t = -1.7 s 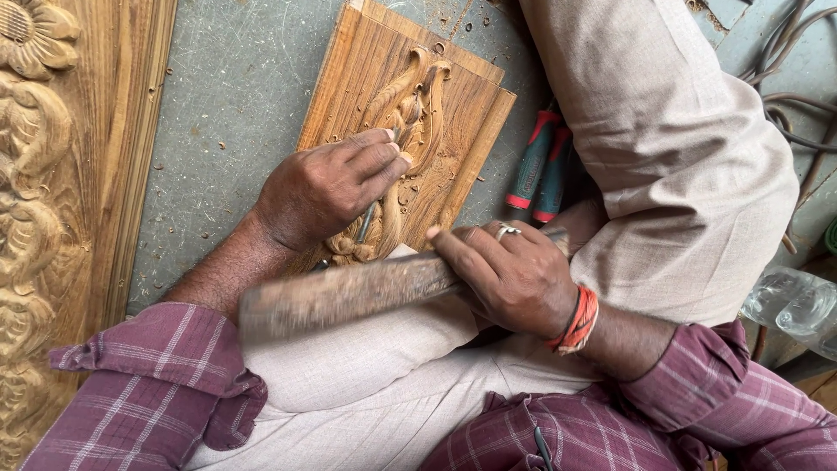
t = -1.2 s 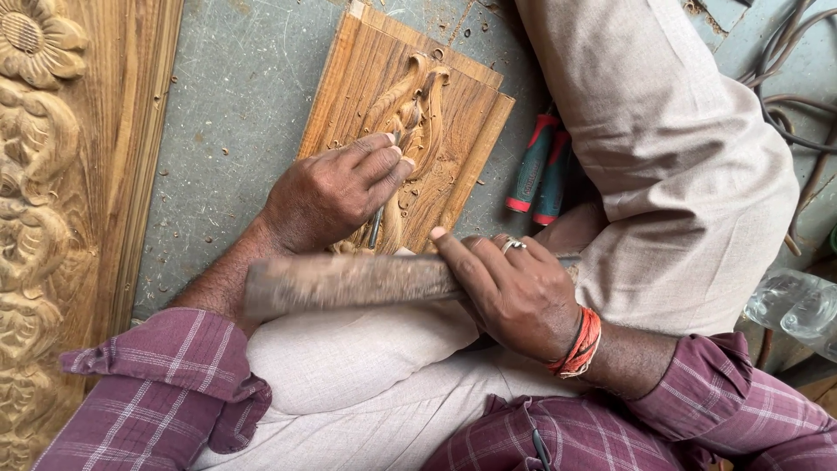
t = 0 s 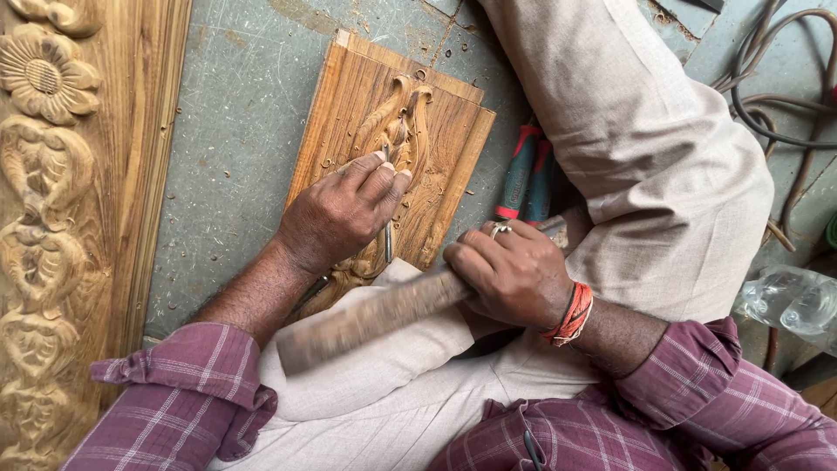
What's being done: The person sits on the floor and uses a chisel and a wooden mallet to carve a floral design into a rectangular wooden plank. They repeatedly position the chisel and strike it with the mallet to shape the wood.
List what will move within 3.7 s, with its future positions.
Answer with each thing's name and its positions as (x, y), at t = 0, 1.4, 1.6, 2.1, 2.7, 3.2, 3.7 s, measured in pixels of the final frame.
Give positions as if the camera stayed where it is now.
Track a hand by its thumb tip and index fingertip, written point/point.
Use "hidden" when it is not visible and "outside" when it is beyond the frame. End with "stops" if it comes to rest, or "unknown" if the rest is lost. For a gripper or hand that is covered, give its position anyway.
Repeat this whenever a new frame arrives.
wooden mallet: (412, 300) (403, 281) (404, 268) (414, 272) (411, 220) (486, 112) (454, 142)
thin metal chisel: (387, 209) (384, 216) (387, 216) (391, 218) (343, 161) (303, 112) (367, 121)
left hand: (383, 198)/(402, 174) (376, 193)/(397, 166) (381, 195)/(395, 164) (382, 194)/(396, 164) (394, 166)/(373, 136) (327, 120)/(315, 89) (368, 127)/(365, 121)
right hand: (455, 275)/(453, 250) (453, 277)/(461, 254) (454, 271)/(466, 249) (455, 266)/(467, 246) (455, 243)/(476, 219) (466, 178)/(484, 159) (445, 190)/(465, 124)

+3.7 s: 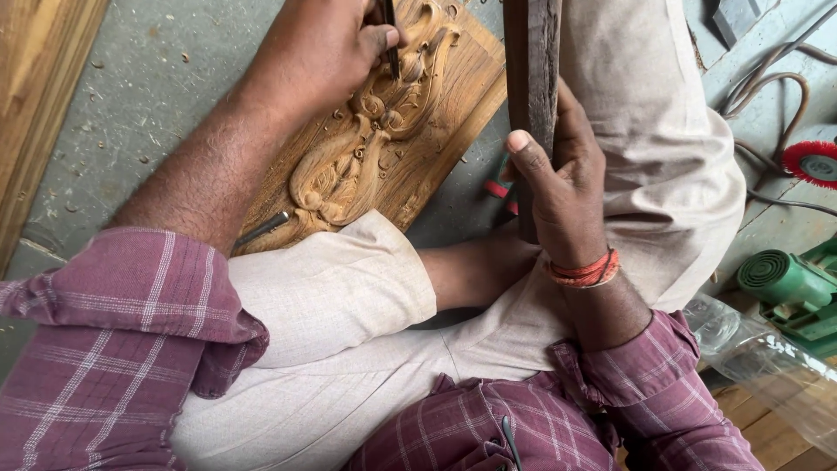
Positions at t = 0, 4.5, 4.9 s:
right hand: (513, 135)/(542, 70) (505, 122)/(560, 35) (493, 123)/(542, 41)

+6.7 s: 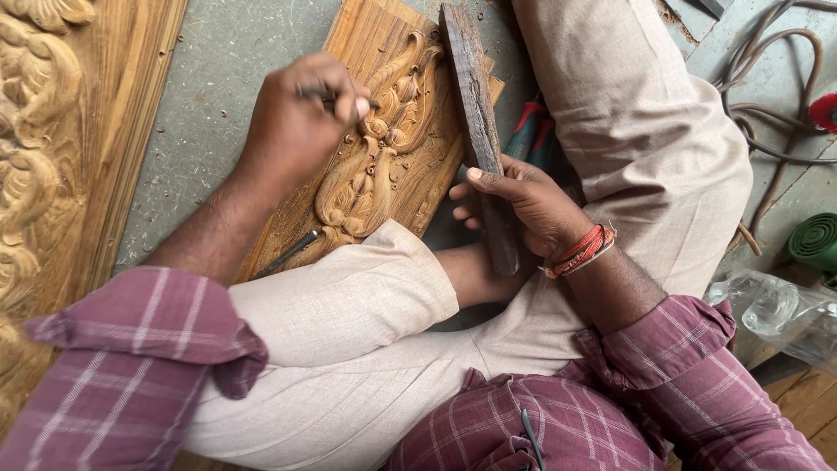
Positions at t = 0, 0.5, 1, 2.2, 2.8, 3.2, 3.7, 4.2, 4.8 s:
wooden mallet: (480, 133) (475, 132) (479, 134) (377, 231) (366, 229) (366, 252) (376, 227) (375, 226) (387, 191)
thin metal chisel: (333, 96) (358, 168) (364, 169) (365, 161) (361, 159) (361, 157) (366, 152) (370, 153) (362, 154)
left hand: (360, 98)/(348, 113) (361, 163)/(359, 171) (365, 172)/(365, 175) (372, 169)/(367, 164) (370, 163)/(361, 161) (370, 156)/(363, 159) (373, 154)/(363, 157) (382, 148)/(374, 149) (406, 145)/(378, 147)
right hand: (474, 174)/(470, 167) (467, 173)/(463, 170) (457, 175)/(476, 163) (426, 254)/(409, 200) (422, 247)/(404, 200) (424, 240)/(405, 196) (428, 236)/(420, 196) (429, 229)/(424, 193) (425, 234)/(442, 180)

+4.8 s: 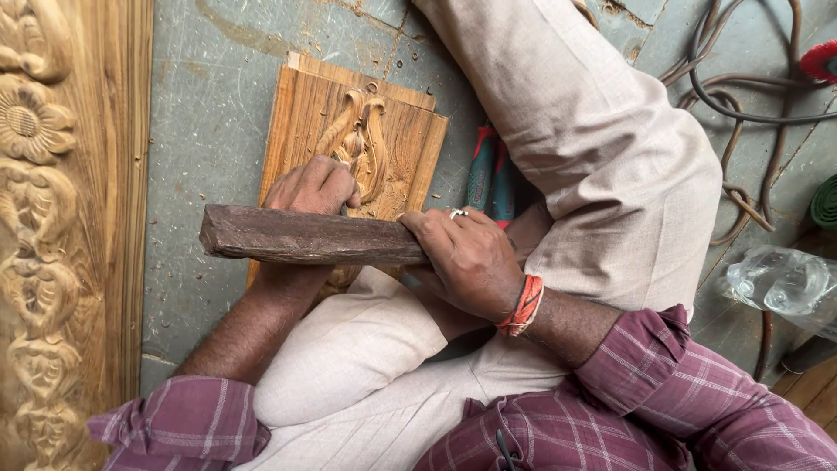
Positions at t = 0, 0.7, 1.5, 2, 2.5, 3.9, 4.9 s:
wooden mallet: (360, 241) (369, 305) (367, 302) (385, 284) (394, 267) (405, 281) (384, 262)
left hand: (370, 194)/(346, 200) (333, 206)/(332, 212) (340, 213)/(336, 214) (342, 219)/(338, 218) (342, 222)/(335, 222) (350, 216)/(343, 215) (334, 201)/(332, 205)
right hand: (408, 270)/(407, 221) (412, 293)/(385, 261) (408, 277)/(382, 256) (422, 267)/(402, 244) (435, 252)/(411, 233) (431, 250)/(415, 234) (415, 246)/(404, 227)

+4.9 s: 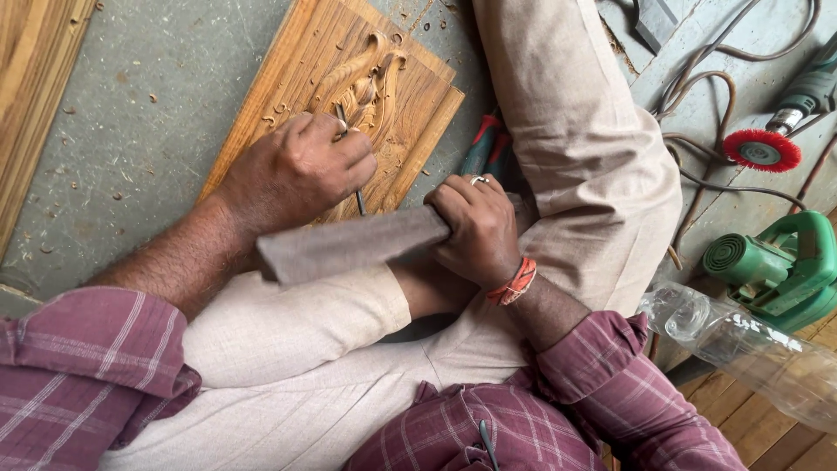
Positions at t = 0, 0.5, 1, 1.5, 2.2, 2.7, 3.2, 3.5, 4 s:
wooden mallet: (392, 234) (405, 216) (582, 126) (512, 123) (500, 111) (489, 117) (487, 125) (486, 126) (479, 125)
thin metal chisel: (351, 160) (363, 150) outside (298, 129) (307, 118) (343, 116) (338, 123) (333, 119) (341, 120)
left hand: (348, 148)/(344, 152) (369, 165)/(345, 148) (250, 18)/outside (331, 130)/(312, 106) (341, 109)/(321, 91) (353, 104)/(352, 80) (347, 111)/(351, 87) (337, 109)/(338, 79) (347, 106)/(349, 74)
right hand: (428, 225)/(434, 202) (426, 217)/(448, 203) (519, 174)/(532, 165) (479, 178)/(493, 134) (458, 162)/(520, 100) (454, 169)/(504, 104) (454, 169)/(507, 101) (453, 170)/(506, 102) (446, 170)/(503, 102)

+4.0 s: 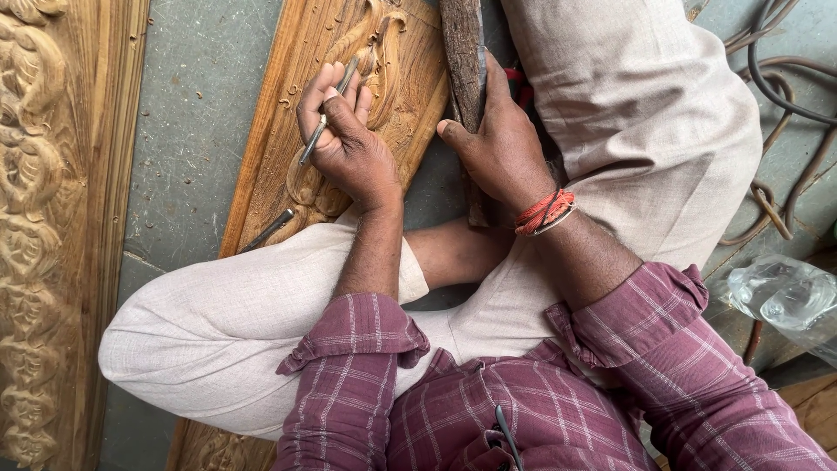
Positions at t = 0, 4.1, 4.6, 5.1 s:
wooden mallet: (467, 76) (381, 47) (380, 58) (380, 69)
thin metal chisel: (330, 110) hidden hidden (324, 91)
left hand: (330, 97)/(327, 71) (365, 44)/(372, 68) (377, 54)/(383, 74) (346, 75)/(356, 68)
right hand: (442, 131)/(489, 44) (441, 75)/(430, 52) unknown

